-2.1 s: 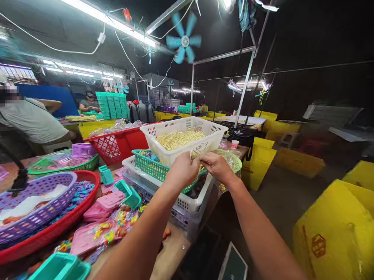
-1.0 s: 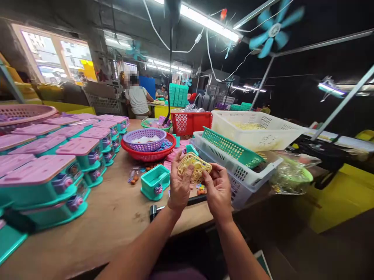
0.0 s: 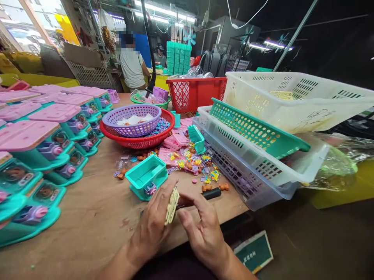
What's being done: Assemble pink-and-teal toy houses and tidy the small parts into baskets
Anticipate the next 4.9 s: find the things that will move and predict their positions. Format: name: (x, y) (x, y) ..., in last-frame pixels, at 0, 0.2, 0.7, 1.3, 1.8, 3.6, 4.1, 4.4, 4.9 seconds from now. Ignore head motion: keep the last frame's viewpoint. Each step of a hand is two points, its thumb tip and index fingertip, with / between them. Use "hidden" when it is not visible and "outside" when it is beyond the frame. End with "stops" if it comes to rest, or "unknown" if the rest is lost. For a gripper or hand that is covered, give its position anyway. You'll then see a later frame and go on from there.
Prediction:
cream plastic parts frame: (172, 206) (177, 208) (178, 205) (165, 206) (141, 200) (151, 158) (146, 123) (143, 107) (153, 126)
small bag of colourful parts: hidden (187, 164) (186, 167) hidden hidden (159, 158) (160, 146) (161, 139) (162, 128)
left hand: (170, 207)/(177, 181) (165, 210)/(181, 183) (163, 202)/(180, 182) (157, 221)/(162, 185) (134, 208)/(140, 188) (152, 119)/(147, 120) unknown
right hand: (179, 212)/(176, 196) (193, 173)/(188, 168) (189, 168)/(187, 164) (162, 207)/(151, 193) (145, 195)/(142, 192) (161, 148)/(161, 149) unknown

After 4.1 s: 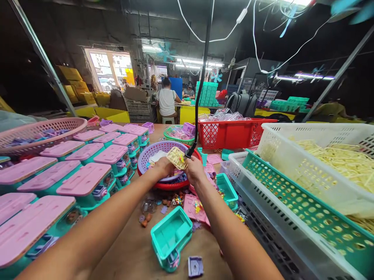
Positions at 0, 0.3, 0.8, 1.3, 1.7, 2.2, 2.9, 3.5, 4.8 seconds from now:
cream plastic parts frame: (179, 174) (177, 155) (186, 184) (184, 221) (170, 226) (170, 225) (173, 235) (173, 228) (171, 239)
teal toy house body: (172, 237) (172, 237) (172, 237) (172, 237) (172, 237) (175, 250) (171, 243) (172, 240) (172, 247)
small bag of colourful parts: (192, 208) (193, 200) (195, 186) (195, 226) (179, 231) hidden hidden hidden hidden

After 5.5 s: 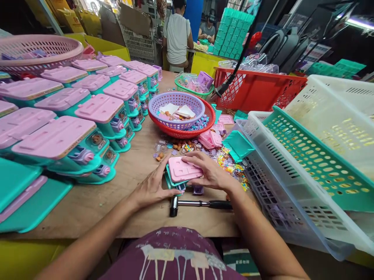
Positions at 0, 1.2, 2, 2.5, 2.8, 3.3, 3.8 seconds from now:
cream plastic parts frame: hidden (187, 172) hidden hidden (170, 173) hidden hidden
teal toy house body: (174, 180) (187, 174) (172, 180) (172, 180) (172, 178) (168, 181) hidden
pink toy house lid: (184, 169) (206, 167) (184, 166) (185, 175) (181, 167) (176, 172) (177, 169)
left hand: (178, 192)/(170, 154) (188, 194)/(183, 149) (187, 149)/(193, 145) unknown
right hand: (189, 184)/(182, 159) (200, 178)/(208, 156) (193, 199)/(188, 153) (184, 190)/(177, 158) (181, 189)/(176, 155) (175, 199)/(168, 162) (165, 190)/(167, 156)

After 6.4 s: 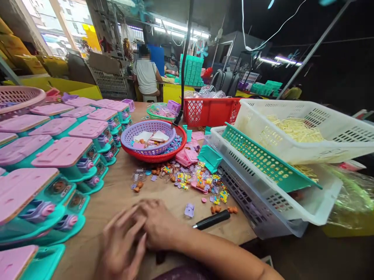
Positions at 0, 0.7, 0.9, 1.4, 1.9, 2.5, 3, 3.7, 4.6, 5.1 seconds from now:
teal house half shell: (210, 158) (210, 158) (210, 158) (210, 158) (210, 158) (207, 160) (194, 160) (188, 163) (205, 187) (199, 189)
teal house half shell: (188, 134) (188, 134) (188, 134) (188, 134) (188, 134) (186, 126) (197, 127) (178, 209) (168, 195) (172, 198)
left hand: (135, 237)/(143, 218) (193, 167)/(194, 159) (194, 167)/(193, 160) (187, 170)/(192, 163) (190, 156)/(197, 151) (195, 138)/(192, 136) (197, 128)/(195, 129) (179, 218)/(186, 200) (170, 203)/(155, 171) (181, 220)/(160, 171)
right hand: (135, 239)/(130, 215) (200, 177)/(200, 171) (199, 178)/(197, 172) (194, 175)/(190, 177) (207, 168)/(204, 162) (215, 167)/(213, 164) (199, 181)/(197, 172) (193, 178)/(184, 154) (220, 189)/(196, 176) unknown

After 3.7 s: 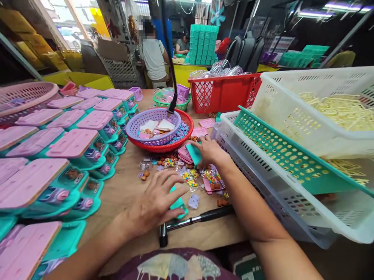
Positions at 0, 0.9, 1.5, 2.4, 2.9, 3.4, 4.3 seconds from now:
teal house half shell: (194, 153) (210, 180) (204, 182) (193, 185) stops
teal house half shell: (178, 203) (168, 187) (171, 191) (173, 189) (171, 191) (172, 190) (174, 189)
left hand: (179, 212)/(186, 196) (169, 197)/(157, 163) (180, 214)/(159, 164) (180, 208)/(167, 163) (177, 208)/(166, 163) (177, 207)/(168, 164) (180, 207)/(170, 164)
right hand: (198, 170)/(190, 144) (224, 186)/(200, 168) unknown

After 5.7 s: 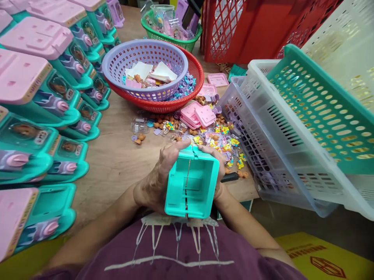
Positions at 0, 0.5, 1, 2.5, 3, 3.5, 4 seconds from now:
teal house half shell: hidden (198, 178) hidden (197, 177) (188, 150) (168, 151) (167, 148)
teal house half shell: hidden hidden (175, 164) (174, 172) (171, 156) (162, 152) (164, 155)

